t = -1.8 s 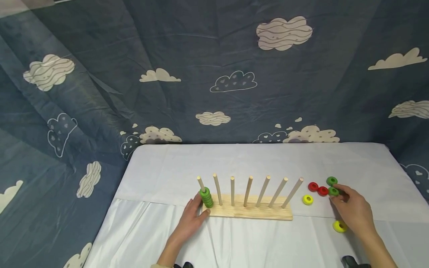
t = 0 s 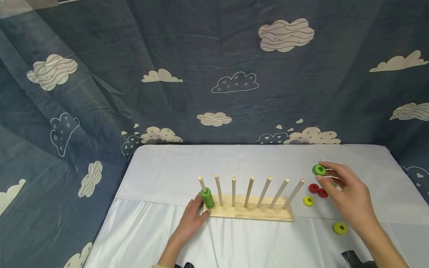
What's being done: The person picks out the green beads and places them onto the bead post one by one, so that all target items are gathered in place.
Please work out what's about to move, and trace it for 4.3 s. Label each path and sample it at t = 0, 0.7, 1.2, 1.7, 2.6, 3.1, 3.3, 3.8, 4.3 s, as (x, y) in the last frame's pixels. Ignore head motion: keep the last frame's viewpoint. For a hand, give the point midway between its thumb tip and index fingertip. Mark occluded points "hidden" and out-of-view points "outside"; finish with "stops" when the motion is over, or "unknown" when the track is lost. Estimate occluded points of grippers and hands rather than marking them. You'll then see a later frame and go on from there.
green wooden bead: (319, 170) (308, 163) (299, 157) (281, 154) (261, 152) (249, 155) (244, 156) (233, 160) (221, 163)
right hand: (322, 170) (311, 164) (303, 159) (286, 158) (265, 156) (254, 158) (248, 160) (237, 163) (225, 166)

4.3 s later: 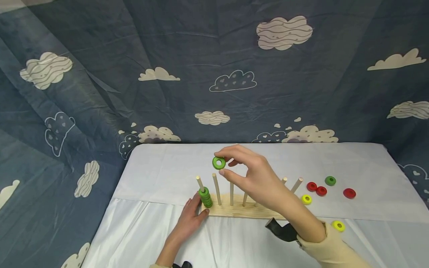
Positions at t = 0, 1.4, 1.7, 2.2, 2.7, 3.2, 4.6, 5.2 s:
green wooden bead: (219, 162) (199, 172) (197, 174) (197, 179) (202, 188) stops
right hand: (223, 165) (205, 173) (204, 177) (204, 180) (205, 178) (208, 176) (254, 218) (279, 222)

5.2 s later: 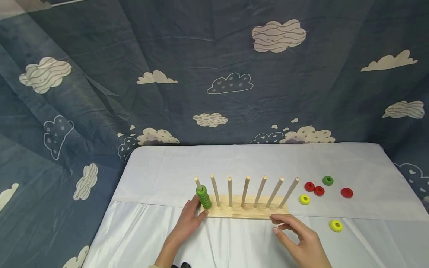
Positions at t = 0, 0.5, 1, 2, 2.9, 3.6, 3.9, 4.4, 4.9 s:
green wooden bead: (328, 180) (328, 180) (328, 180) (328, 180) (327, 180) (326, 181) (328, 181) (328, 176) (326, 172)
right hand: (277, 221) (304, 211) (326, 198) (333, 177) (329, 179) (330, 180) (332, 179) (333, 174) (331, 169)

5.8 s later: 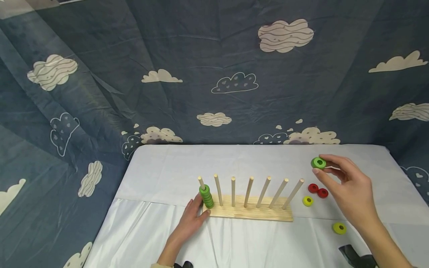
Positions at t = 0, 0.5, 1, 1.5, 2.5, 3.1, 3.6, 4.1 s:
green wooden bead: (318, 163) (306, 159) (289, 159) (274, 157) (249, 157) (230, 162) (217, 163) (206, 167)
right hand: (321, 163) (309, 160) (294, 163) (280, 162) (255, 162) (236, 165) (223, 165) (212, 168)

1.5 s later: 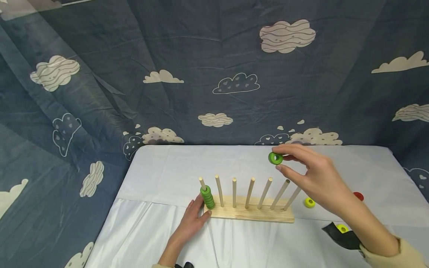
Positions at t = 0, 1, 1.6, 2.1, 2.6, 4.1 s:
green wooden bead: (276, 158) (250, 158) (231, 163) (218, 164) (207, 168) (201, 180)
right hand: (281, 163) (256, 163) (238, 166) (224, 166) (213, 169) (207, 182)

